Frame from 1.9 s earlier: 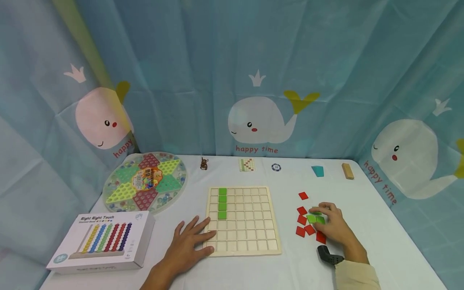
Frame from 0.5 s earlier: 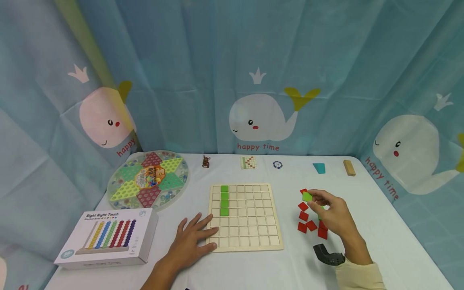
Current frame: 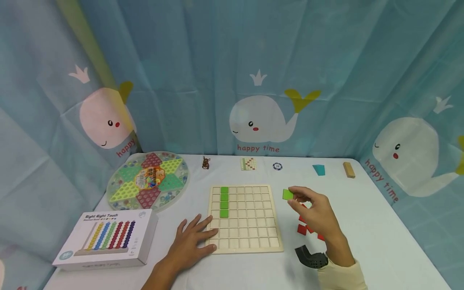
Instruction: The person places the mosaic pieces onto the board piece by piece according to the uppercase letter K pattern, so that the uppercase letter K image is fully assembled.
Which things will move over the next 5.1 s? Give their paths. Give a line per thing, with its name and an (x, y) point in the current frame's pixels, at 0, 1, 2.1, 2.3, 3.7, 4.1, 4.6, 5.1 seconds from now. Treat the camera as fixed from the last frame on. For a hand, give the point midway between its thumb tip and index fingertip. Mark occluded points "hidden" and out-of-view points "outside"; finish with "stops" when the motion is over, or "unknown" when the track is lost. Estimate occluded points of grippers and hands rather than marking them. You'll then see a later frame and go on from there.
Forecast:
green square tile: (288, 194) (236, 207) (225, 223) stops
right hand: (286, 197) (231, 210) (220, 226) (219, 227) (242, 206) (280, 201) (313, 199) (313, 207)

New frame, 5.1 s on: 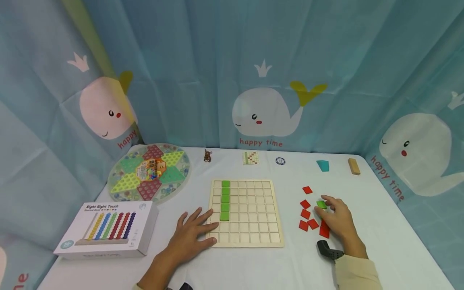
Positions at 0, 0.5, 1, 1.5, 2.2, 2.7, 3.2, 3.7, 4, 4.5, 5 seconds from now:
green square tile: (322, 205) (322, 204) (325, 200) (319, 190) (293, 194) (264, 203) (242, 212) (228, 221) (227, 226) stops
right hand: (316, 203) (320, 207) (324, 202) (318, 192) (292, 198) (261, 207) (237, 215) (224, 224) (221, 229) stops

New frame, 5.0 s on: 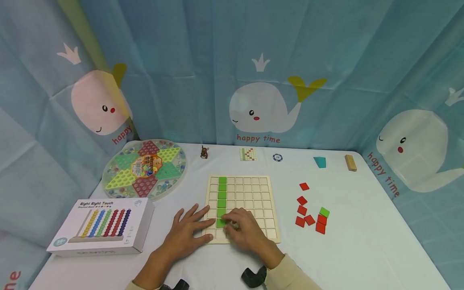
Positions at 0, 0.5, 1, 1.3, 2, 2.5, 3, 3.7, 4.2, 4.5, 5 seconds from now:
green square tile: (325, 213) (325, 213) (325, 213) (325, 213) (325, 212) (324, 207) (327, 200) (302, 199) (281, 206) (265, 211) (239, 221)
right hand: (218, 225) (237, 211) (290, 196) (310, 196) (321, 212) (322, 210) (324, 204) (300, 203) (278, 210) (260, 216) (233, 226)

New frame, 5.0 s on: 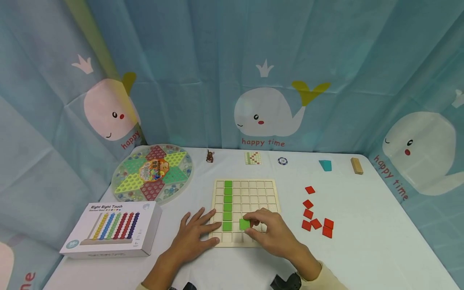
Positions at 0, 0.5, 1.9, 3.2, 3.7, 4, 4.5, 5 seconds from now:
green square tile: (245, 224) (231, 230) (226, 237) stops
right hand: (239, 228) (227, 234) (223, 238) (230, 232) (288, 190) (308, 187) stops

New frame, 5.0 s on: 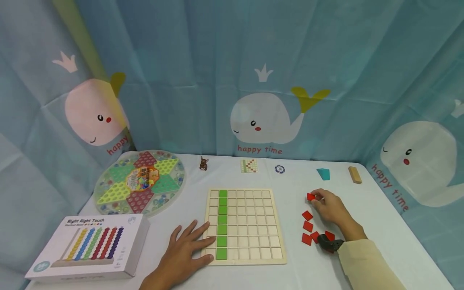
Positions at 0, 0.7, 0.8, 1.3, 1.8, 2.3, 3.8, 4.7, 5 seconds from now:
red square tile: (311, 197) (282, 187) (278, 187) (264, 189) (258, 191) stops
right hand: (309, 200) (280, 189) (274, 189) (260, 191) (254, 193) (254, 194) (297, 194) (310, 214) (308, 215)

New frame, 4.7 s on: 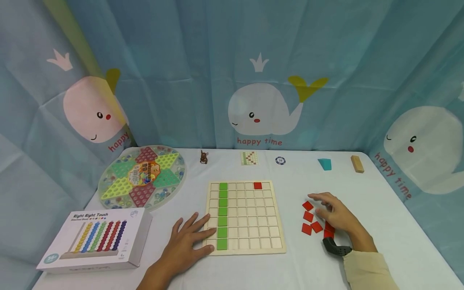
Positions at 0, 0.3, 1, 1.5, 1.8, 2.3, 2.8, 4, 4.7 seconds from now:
red square tile: (307, 206) (307, 206) (311, 197) (299, 189) (285, 187) (267, 188) (256, 193) (250, 194) (250, 194)
right hand: (310, 205) (308, 206) (310, 199) (297, 191) (283, 187) (264, 190) (253, 194) (259, 188) (298, 199)

